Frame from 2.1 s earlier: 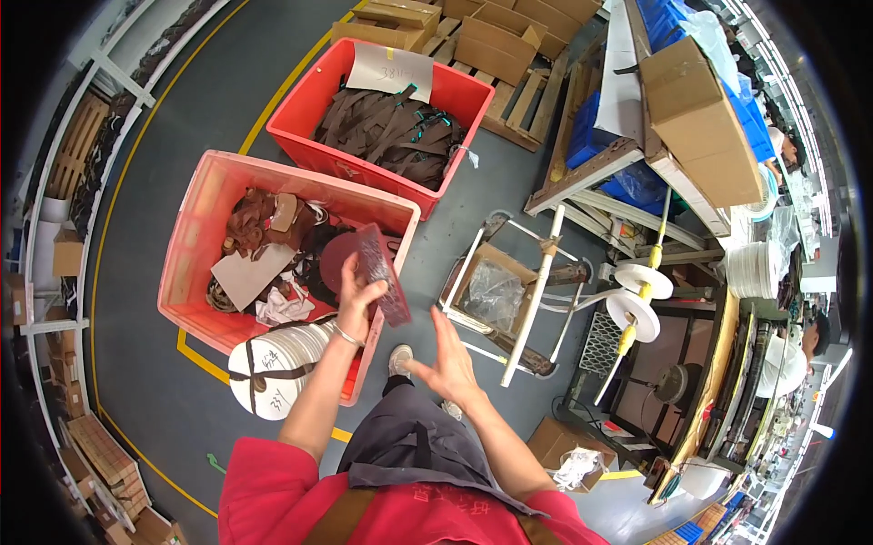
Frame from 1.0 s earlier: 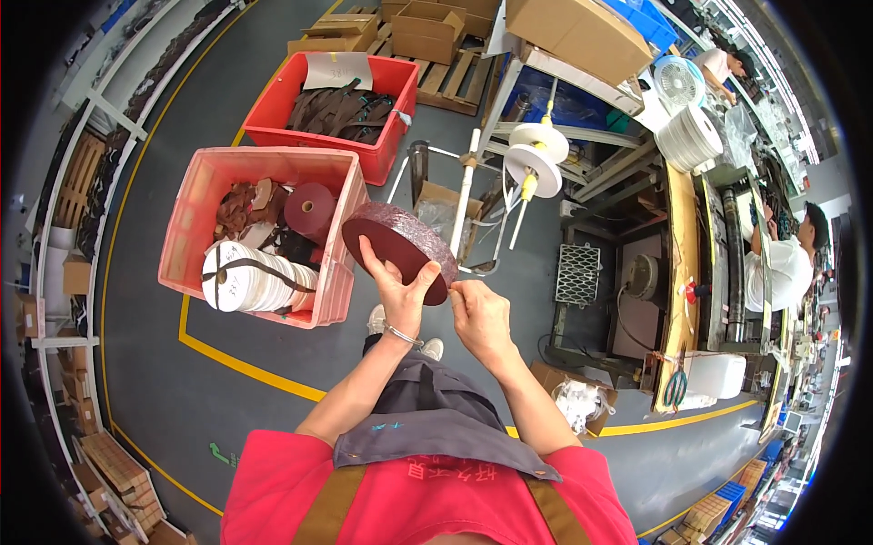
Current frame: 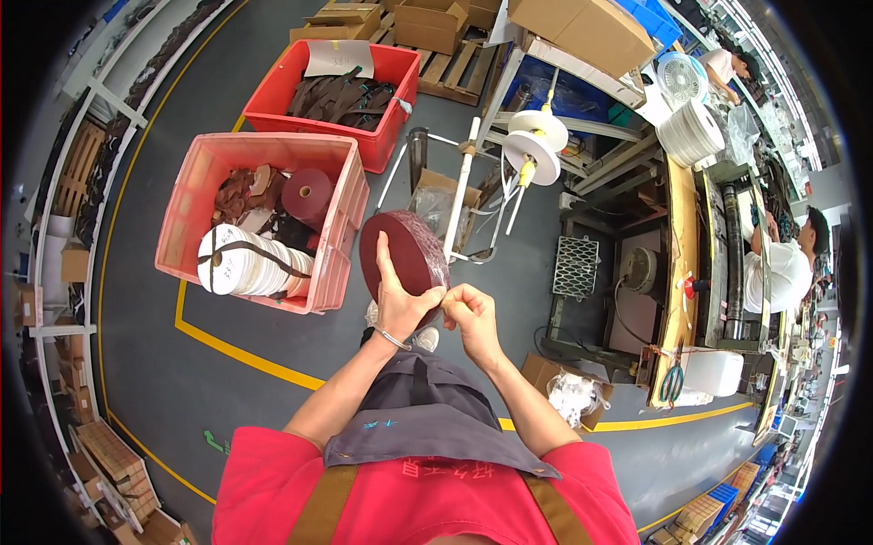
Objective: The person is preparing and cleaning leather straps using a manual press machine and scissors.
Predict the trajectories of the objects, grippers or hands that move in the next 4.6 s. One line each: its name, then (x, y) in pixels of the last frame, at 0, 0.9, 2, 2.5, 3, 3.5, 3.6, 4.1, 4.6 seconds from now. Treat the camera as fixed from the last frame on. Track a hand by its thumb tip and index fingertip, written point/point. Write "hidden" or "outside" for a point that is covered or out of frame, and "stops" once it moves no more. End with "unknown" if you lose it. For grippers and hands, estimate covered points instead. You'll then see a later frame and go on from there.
maroon strap roll: (404, 263) (388, 265) (373, 176) (367, 175) (380, 179) (366, 183) (376, 179) (371, 192) (380, 189)
clear plastic film strip: hidden (447, 308) (637, 335) (690, 245) (693, 240) (716, 243) (709, 254) (705, 215) (706, 214)
left hand: (440, 288)/(383, 234) (395, 301)/(365, 220) (367, 186)/(355, 139) (344, 147)/(347, 149) (355, 148)/(357, 149) (343, 148)/(344, 150) (351, 143)/(354, 147) (345, 150)/(339, 154) (352, 147)/(349, 154)
right hand: (449, 300)/(448, 306) (487, 290)/(492, 298) (695, 301)/(695, 298) (717, 214)/(718, 214) (709, 206)/(707, 204) (747, 238)/(746, 240) (730, 243)/(729, 244) (712, 208)/(709, 206) (712, 207)/(712, 209)

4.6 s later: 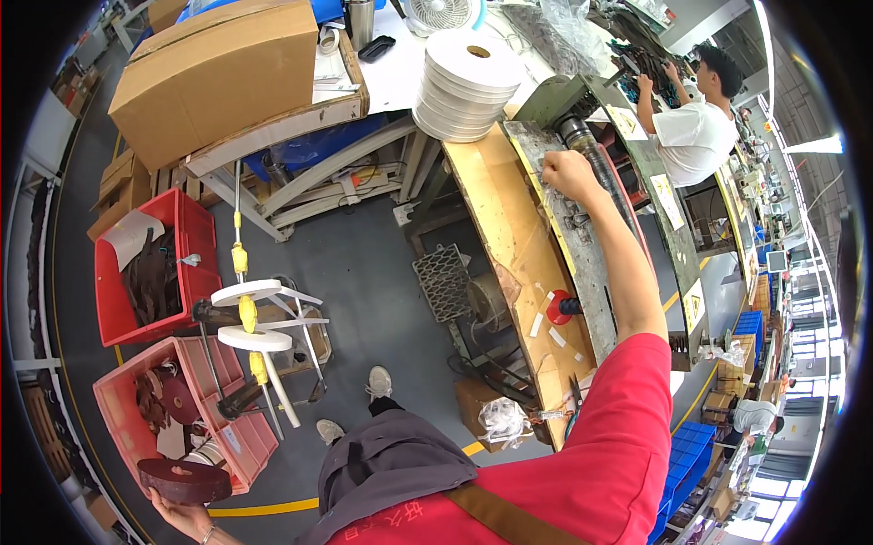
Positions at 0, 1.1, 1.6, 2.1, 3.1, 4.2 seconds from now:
maroon strap roll: (184, 480) (187, 480) (186, 476) (174, 465) hidden hidden
left hand: (148, 488)/(153, 469) (149, 487)/(154, 471) (148, 482)/(153, 467) (137, 466)/(142, 450) (150, 461)/(151, 451) (156, 450)/(152, 457)

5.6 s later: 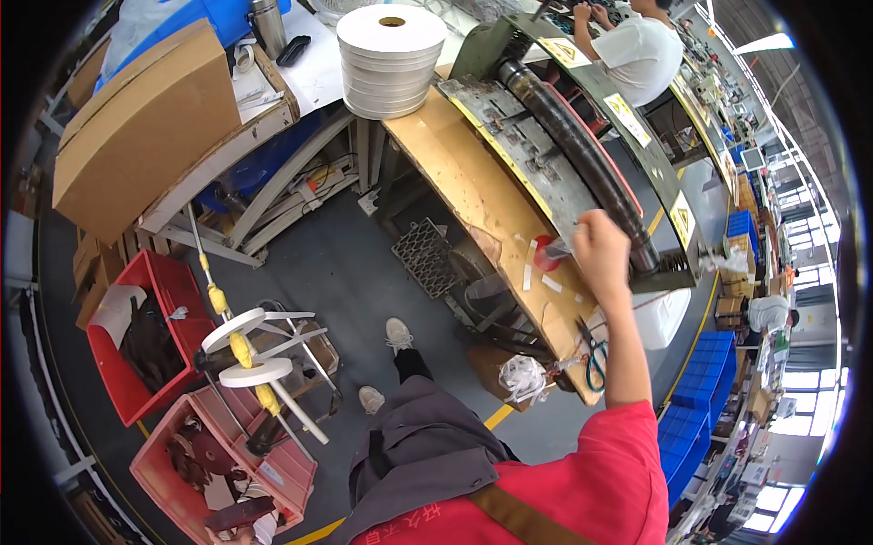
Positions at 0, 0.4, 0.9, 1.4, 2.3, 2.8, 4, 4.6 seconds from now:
maroon strap roll: (239, 514) (225, 510) (229, 519) (247, 531) outside outside outside outside
clear plastic film strip: (557, 248) (501, 289) (542, 289) (537, 294) (614, 380) (592, 378) hidden hidden
small white paper scraps: (533, 275) (533, 275) (533, 275) (549, 297) (645, 391) (619, 374) hidden hidden
left hand: (194, 531)/(196, 526) (187, 516)/(192, 506) (194, 530)/(200, 520) outside/(219, 534) outside outside outside outside
right hand: (579, 227)/(582, 224) (524, 272)/(526, 271) (551, 277)/(549, 271) (544, 290)/(548, 290) (639, 383)/(639, 383) (619, 369)/(617, 369) outside outside

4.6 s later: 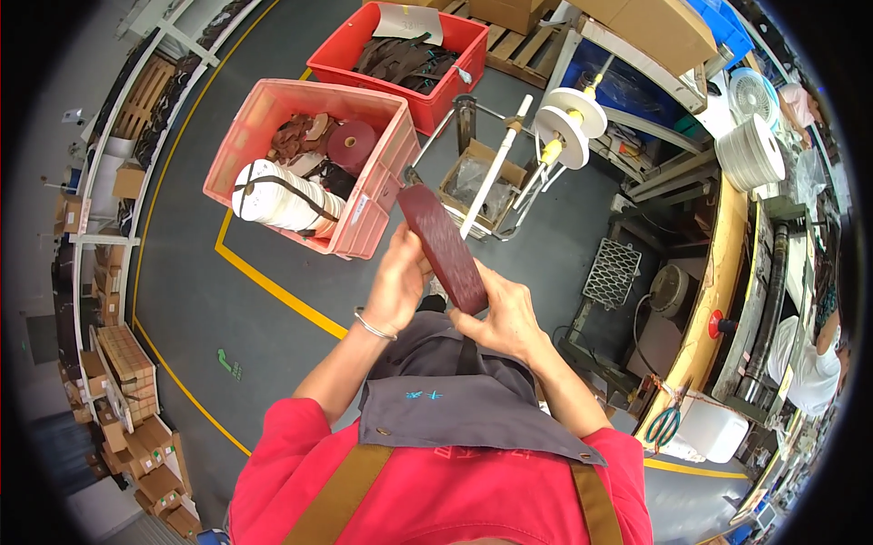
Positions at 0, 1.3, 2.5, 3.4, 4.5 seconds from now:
maroon strap roll: (442, 249) (462, 273) (494, 325) (439, 360) (441, 289)
left hand: (406, 229)/(431, 222) (499, 306)/(464, 244) (437, 312)/(499, 276) (392, 415)/(452, 363) (415, 255)/(414, 265)
right hand: (458, 317)/(465, 256) (523, 318)/(525, 305) (729, 298)/(732, 301) (729, 340)/(728, 343) (461, 302)/(462, 275)

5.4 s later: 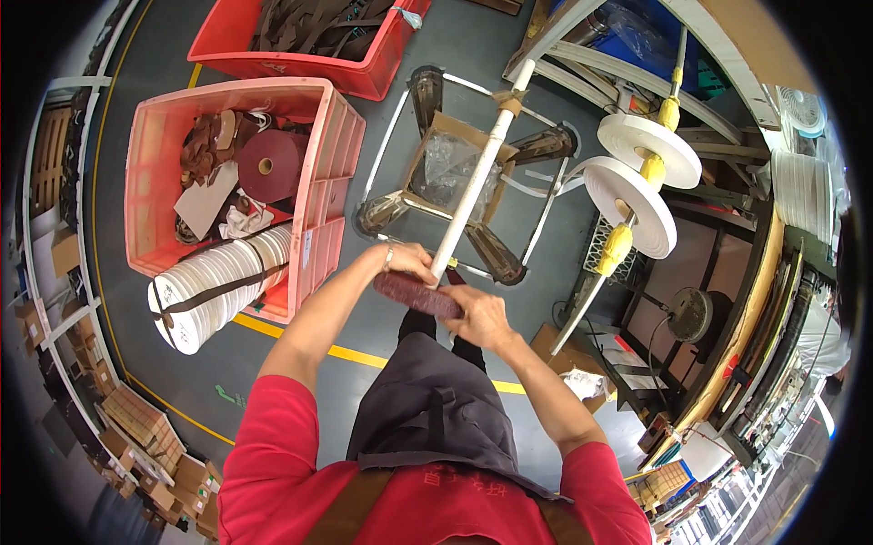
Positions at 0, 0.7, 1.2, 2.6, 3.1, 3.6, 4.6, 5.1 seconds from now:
maroon strap roll: (417, 296) (460, 210) (495, 145) (507, 121) stops
maroon strap roll: (269, 165) (269, 165) (269, 165) (270, 163) (244, 200) (412, 360) (570, 470) (570, 476)
left hand: (433, 278)/(428, 279) (431, 210)/(432, 181) (472, 140)/(474, 116) (297, 190)/(275, 150) (217, 200)/(227, 189) (390, 349)/(368, 303) (587, 453)/(548, 426) (585, 471)/(544, 416)
right hand: (448, 321)/(444, 290) (480, 252)/(494, 210) (567, 264)/(560, 263) (529, 345)/(531, 338) (451, 353)/(453, 336) (444, 396)/(451, 356) (596, 460)/(598, 457) (593, 463)/(594, 462)

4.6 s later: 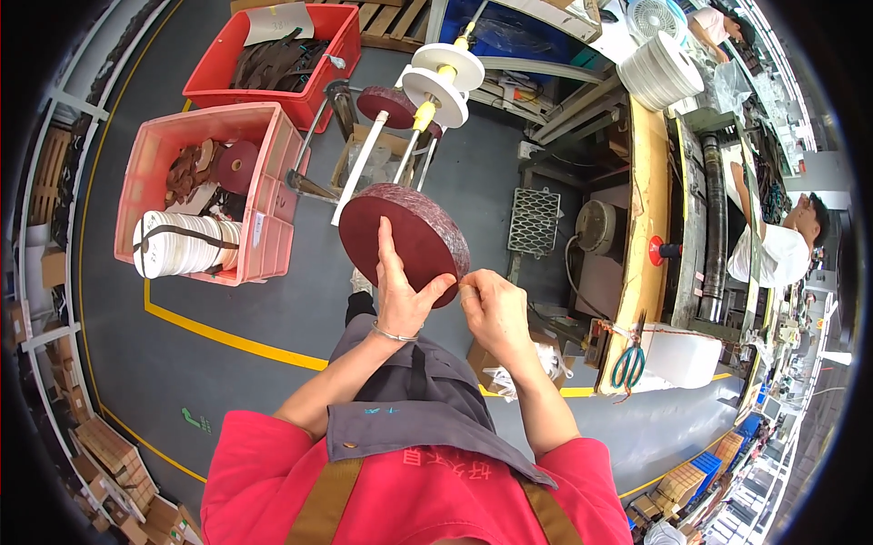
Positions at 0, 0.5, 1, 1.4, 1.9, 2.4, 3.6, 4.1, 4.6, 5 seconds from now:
maroon strap roll: (404, 245) (414, 263) (401, 253) (406, 262) (394, 252) (395, 257) (379, 243) (387, 241) (389, 238) (394, 243)
left hand: (452, 276)/(382, 220) (451, 289)/(389, 230) (451, 296)/(393, 229) (447, 301)/(390, 235) (443, 298)/(385, 229) (442, 301)/(385, 232) (427, 289)/(383, 222) (433, 292)/(380, 220) stops
right hand: (467, 286)/(470, 284) (469, 296)/(471, 297) (467, 295)/(470, 294) (470, 299)/(471, 301) (462, 293)/(464, 291) (460, 294)/(462, 295) (448, 286)/(447, 283) (456, 281)/(456, 280) (453, 282)/(454, 284) (458, 286)/(457, 290)

